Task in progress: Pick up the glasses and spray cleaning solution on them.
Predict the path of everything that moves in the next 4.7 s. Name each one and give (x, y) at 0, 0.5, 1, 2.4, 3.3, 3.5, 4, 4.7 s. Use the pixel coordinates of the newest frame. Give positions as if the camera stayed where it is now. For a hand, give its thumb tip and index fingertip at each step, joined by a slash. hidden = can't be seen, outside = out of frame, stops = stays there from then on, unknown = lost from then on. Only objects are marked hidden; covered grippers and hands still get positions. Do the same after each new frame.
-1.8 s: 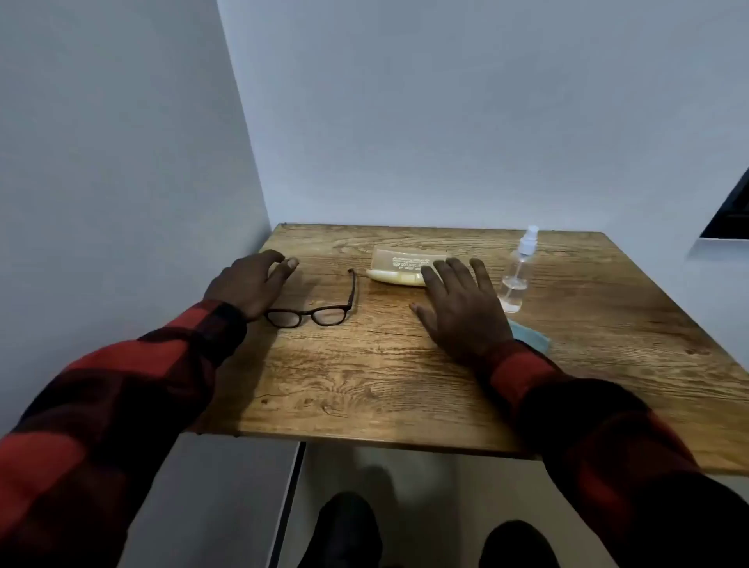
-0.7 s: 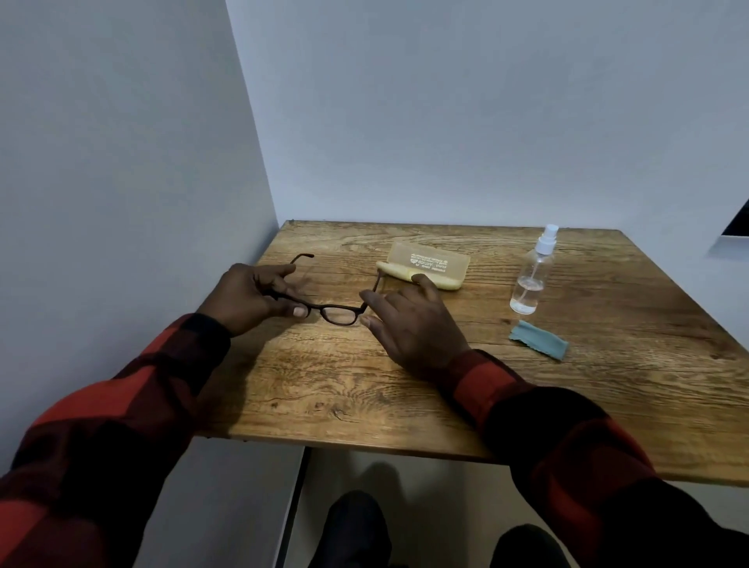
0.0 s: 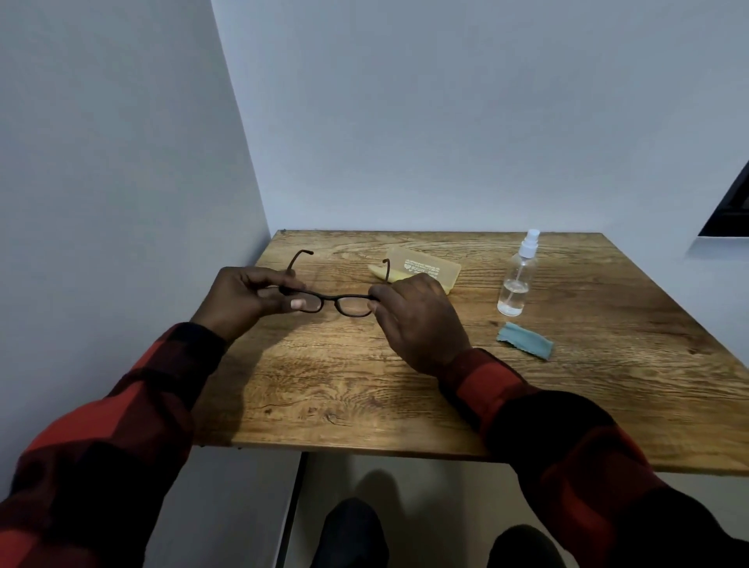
black-framed glasses: (330, 299) (384, 267) (395, 259) (389, 249) (397, 245) (399, 245) stops
clear spray bottle: (518, 278) (518, 278) (518, 278) (450, 270) (475, 290) (470, 284) (454, 284) (462, 279)
left hand: (301, 307)/(301, 285) (351, 277)/(353, 264) (363, 268)/(364, 255) (358, 258)/(358, 246) (364, 253)/(364, 242) (364, 252)/(364, 241) stops
right hand: (379, 300)/(379, 293) (448, 270)/(454, 250) (515, 252)/(537, 224) (424, 281)/(442, 227) (457, 264)/(453, 224) (445, 277)/(459, 225) (434, 289)/(439, 242) (442, 283)/(457, 234)

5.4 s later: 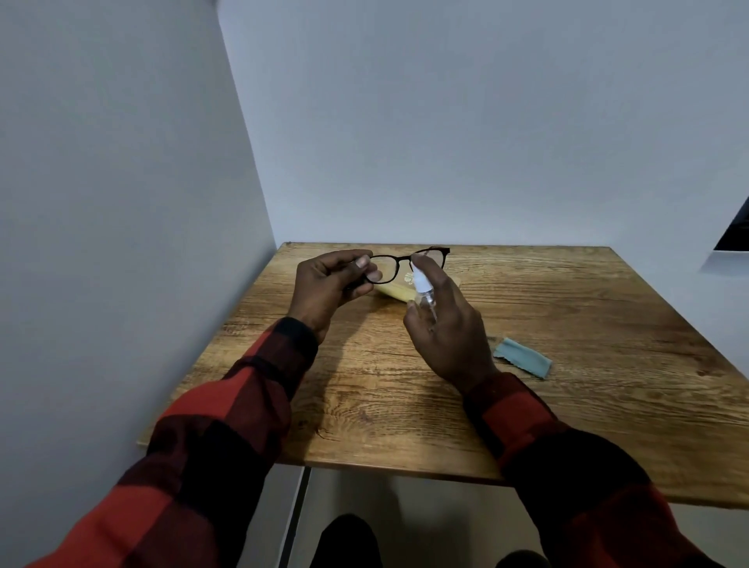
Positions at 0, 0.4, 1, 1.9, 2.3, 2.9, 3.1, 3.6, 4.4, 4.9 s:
black-framed glasses: (404, 261) (405, 262) (402, 265) (386, 256) (383, 257) (386, 274) (394, 281) (400, 284) (397, 271) (399, 273)
clear spray bottle: (427, 299) (415, 298) (433, 296) (426, 267) (413, 262) (417, 263) (443, 259) (474, 273) (422, 300) (414, 302)
left hand: (365, 263)/(370, 258) (368, 261)/(372, 260) (363, 266)/(367, 264) (392, 269)/(366, 236) (394, 275)/(365, 252) (389, 287)/(375, 285) (348, 275)/(350, 296) (358, 288)/(356, 282) (358, 275)/(354, 265) (365, 277)/(363, 267)
right hand: (412, 305)/(419, 256) (403, 305)/(406, 261) (417, 297)/(434, 251) (397, 264)/(419, 248) (388, 265)/(407, 245) (403, 266)/(412, 247) (420, 260)/(433, 244) (446, 266)/(465, 252) (409, 309)/(410, 257) (400, 306)/(404, 263)

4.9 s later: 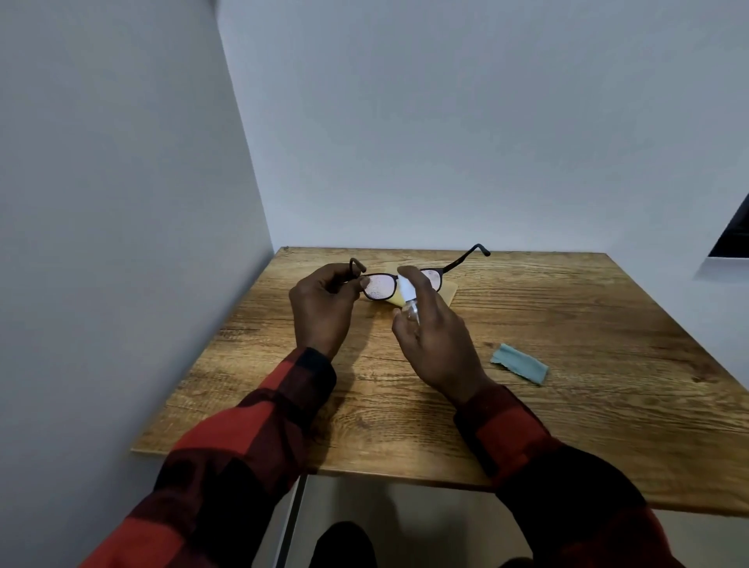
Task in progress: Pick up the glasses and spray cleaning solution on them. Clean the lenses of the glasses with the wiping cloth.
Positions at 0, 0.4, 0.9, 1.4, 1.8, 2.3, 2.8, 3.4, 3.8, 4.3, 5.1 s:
black-framed glasses: (397, 279) (402, 282) (399, 279) (399, 282) (401, 285) (404, 285) (399, 290) (392, 296) (387, 301) (393, 305) (396, 307)
clear spray bottle: (411, 308) (420, 308) (445, 310) (428, 316) (422, 319) (456, 317) (508, 299) (525, 288) (521, 295) stops
light blue wiping cloth: (520, 363) (520, 363) (520, 363) (520, 363) (520, 363) (520, 363) (520, 363) (520, 363) (520, 363) (510, 363) (400, 350)
left hand: (362, 282)/(361, 273) (365, 286)/(364, 276) (362, 283)/(362, 270) (362, 284)/(363, 273) (365, 288)/(366, 279) (367, 288)/(364, 278) (363, 292)/(356, 284) (356, 298)/(351, 290) (352, 303)/(347, 294) (356, 306)/(352, 299) (357, 310)/(351, 304)
right hand: (397, 312)/(401, 269) (404, 310)/(412, 266) (429, 314)/(438, 271) (414, 319)/(417, 276) (405, 317)/(410, 276) (441, 315)/(451, 283) (484, 290)/(515, 256) (509, 288)/(539, 260) (532, 286)/(558, 274) (508, 354)/(515, 356) (408, 338)/(408, 337)

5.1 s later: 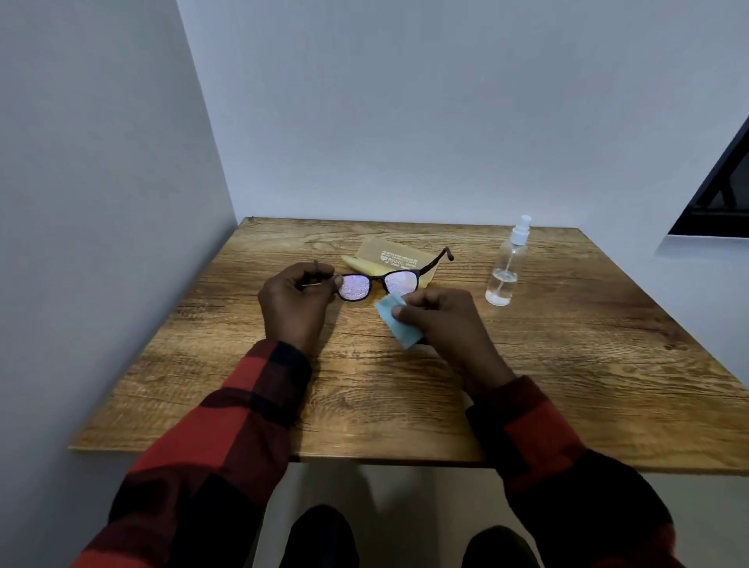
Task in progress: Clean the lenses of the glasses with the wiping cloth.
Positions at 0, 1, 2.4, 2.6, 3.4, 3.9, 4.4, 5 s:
black-framed glasses: (378, 279) (386, 261) (368, 271) (370, 277) (358, 279) (357, 272) stops
light blue wiping cloth: (399, 320) (342, 274) (376, 260) (374, 264) (364, 268) (370, 268) (386, 261) (384, 267)
left hand: (336, 282)/(329, 276) (330, 280)/(326, 268) (325, 269)/(322, 264) (333, 271)/(329, 267) (328, 272)/(324, 266) (320, 268)/(313, 263) stops
right hand: (394, 311)/(394, 310) (362, 288)/(344, 267) (388, 272)/(386, 261) (387, 272)/(385, 266) (376, 292)/(376, 274) (379, 292)/(380, 288) (396, 290)/(396, 276) (397, 281)/(395, 281)

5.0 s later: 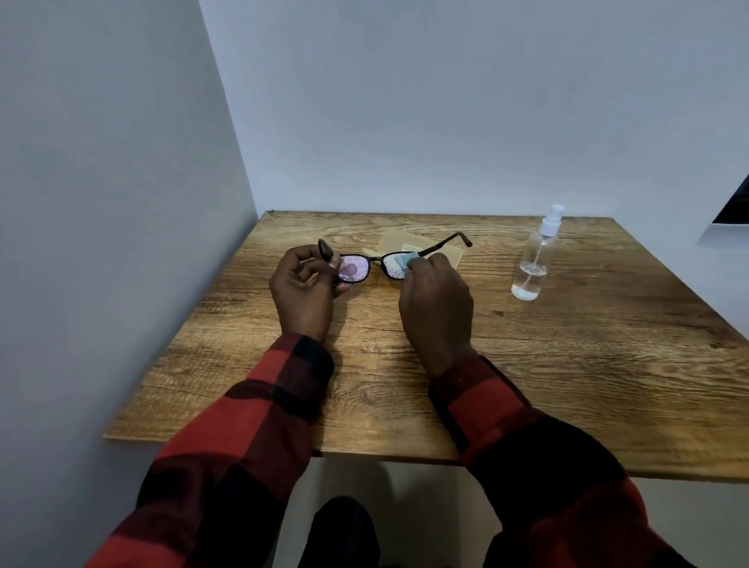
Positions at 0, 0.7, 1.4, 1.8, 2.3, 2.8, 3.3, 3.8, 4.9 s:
black-framed glasses: (376, 261) (349, 264) (368, 293) (432, 290) (421, 282) (354, 282) (354, 279) (365, 265) (374, 268)
light blue wiping cloth: (407, 261) (358, 264) (348, 271) (340, 266) (339, 262) (346, 250) (351, 248) (424, 254) (412, 256)
left hand: (335, 262)/(328, 257) (354, 274)/(336, 250) (349, 284)/(325, 236) (344, 277)/(333, 240) (346, 275)/(348, 263) (348, 270)/(345, 258) (341, 272)/(337, 259) (331, 268)/(323, 261) (340, 270)/(332, 258)
right hand: (419, 275)/(416, 275) (368, 248)/(362, 248) (352, 260)/(338, 255) (352, 270)/(337, 248) (354, 269)/(334, 241) (369, 253)/(356, 231) (373, 260)/(367, 242) (424, 256)/(433, 250) (420, 258)/(425, 242)

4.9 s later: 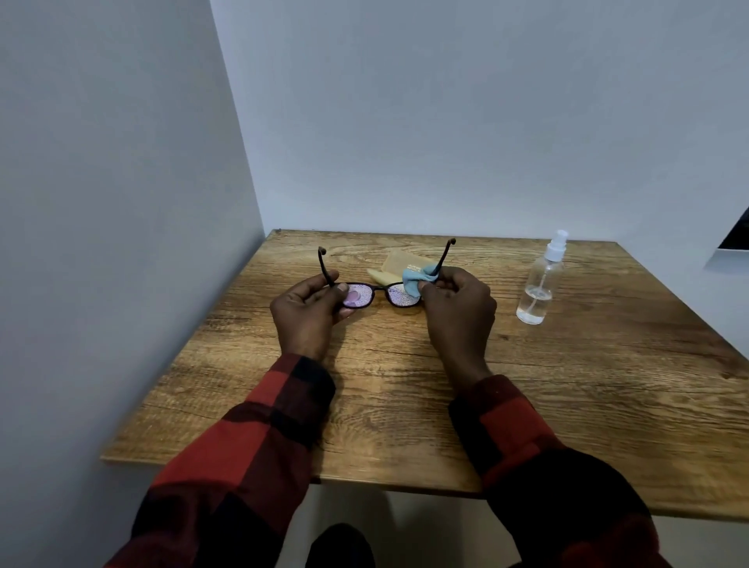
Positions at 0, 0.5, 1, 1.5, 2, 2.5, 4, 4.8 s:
black-framed glasses: (379, 289) (382, 290) (381, 291) (378, 293) (378, 293) (378, 295) (362, 278) (369, 280)
light blue wiping cloth: (418, 278) (422, 268) (427, 258) (446, 246) (449, 236) (449, 233) (392, 278) (396, 279)
left hand: (345, 290)/(338, 278) (347, 295)/(340, 284) (346, 296)/(340, 283) (345, 295)/(338, 281) (343, 294)/(336, 281) (343, 295)/(337, 282) (379, 299)/(389, 292) (354, 308)/(362, 311)
right hand: (425, 280)/(431, 265) (429, 270)/(434, 258) (438, 260)/(444, 249) (455, 250)/(460, 246) (462, 244)/(472, 234) (461, 243)/(472, 232) (395, 285)/(389, 262) (397, 283)/(389, 280)

